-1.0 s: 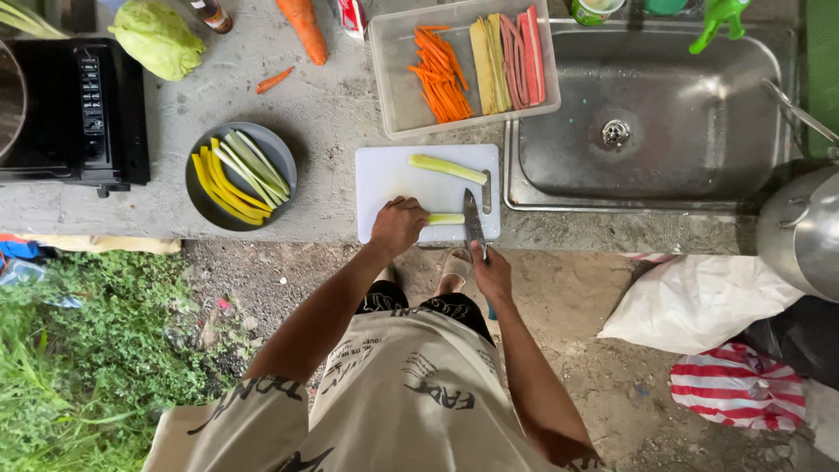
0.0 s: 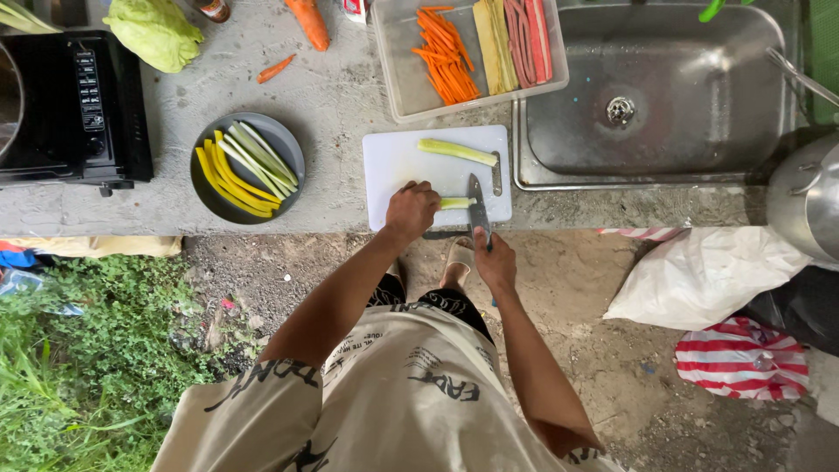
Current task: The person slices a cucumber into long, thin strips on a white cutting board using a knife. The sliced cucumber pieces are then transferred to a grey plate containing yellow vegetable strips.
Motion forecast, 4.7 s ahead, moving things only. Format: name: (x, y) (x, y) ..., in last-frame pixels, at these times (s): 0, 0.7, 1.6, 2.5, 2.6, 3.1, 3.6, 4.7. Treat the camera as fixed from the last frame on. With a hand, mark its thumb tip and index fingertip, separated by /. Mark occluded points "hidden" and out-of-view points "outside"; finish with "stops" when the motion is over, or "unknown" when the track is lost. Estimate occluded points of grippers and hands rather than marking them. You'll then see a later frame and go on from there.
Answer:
knife with blue handle: (482, 228) (464, 235) (455, 228) (440, 219) (439, 219) (436, 236) (441, 281) (478, 288)
peeled cucumber length: (440, 203) (441, 203) (444, 198) (446, 194) (446, 193) (419, 192) stops
thin cucumber core strip: hidden hidden (443, 195) (438, 191) (438, 190) (434, 178) (431, 166) hidden
left hand: (436, 207)/(436, 205) (432, 207)/(433, 202) (414, 211)/(415, 203) (404, 210)/(407, 208) (405, 210)/(408, 208) (441, 202)/(442, 185) (433, 182)/(422, 170) outside
right hand: (477, 229)/(482, 247) (457, 235)/(463, 251) (445, 226)/(455, 241) (432, 222)/(441, 233) (431, 222)/(441, 234) (427, 236)/(439, 246) (435, 287)/(435, 297) (467, 299)/(485, 315)

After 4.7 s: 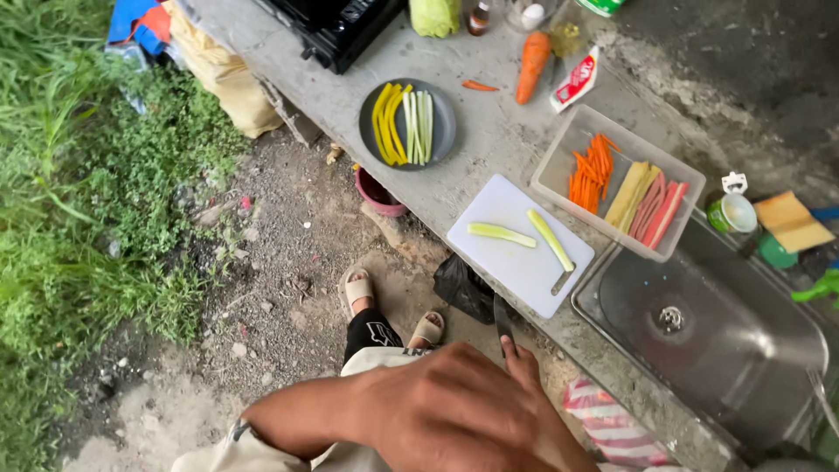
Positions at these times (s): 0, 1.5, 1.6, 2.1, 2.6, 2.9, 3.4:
knife with blue handle: (506, 340) (443, 295) (454, 300) (546, 260) (551, 253) stops
left hand: outside/(521, 469) (342, 170)/(354, 181) (357, 175)/(364, 185) (408, 234)/(411, 223) (433, 243)/(434, 239) (468, 246)/(471, 244) (559, 227)/(561, 225)
right hand: (505, 337)/(504, 361) (428, 283)/(435, 301) (440, 287)/(445, 304) (540, 275)/(552, 254) (682, 218)/(689, 217) (683, 202)/(711, 203) (695, 189)/(705, 196)

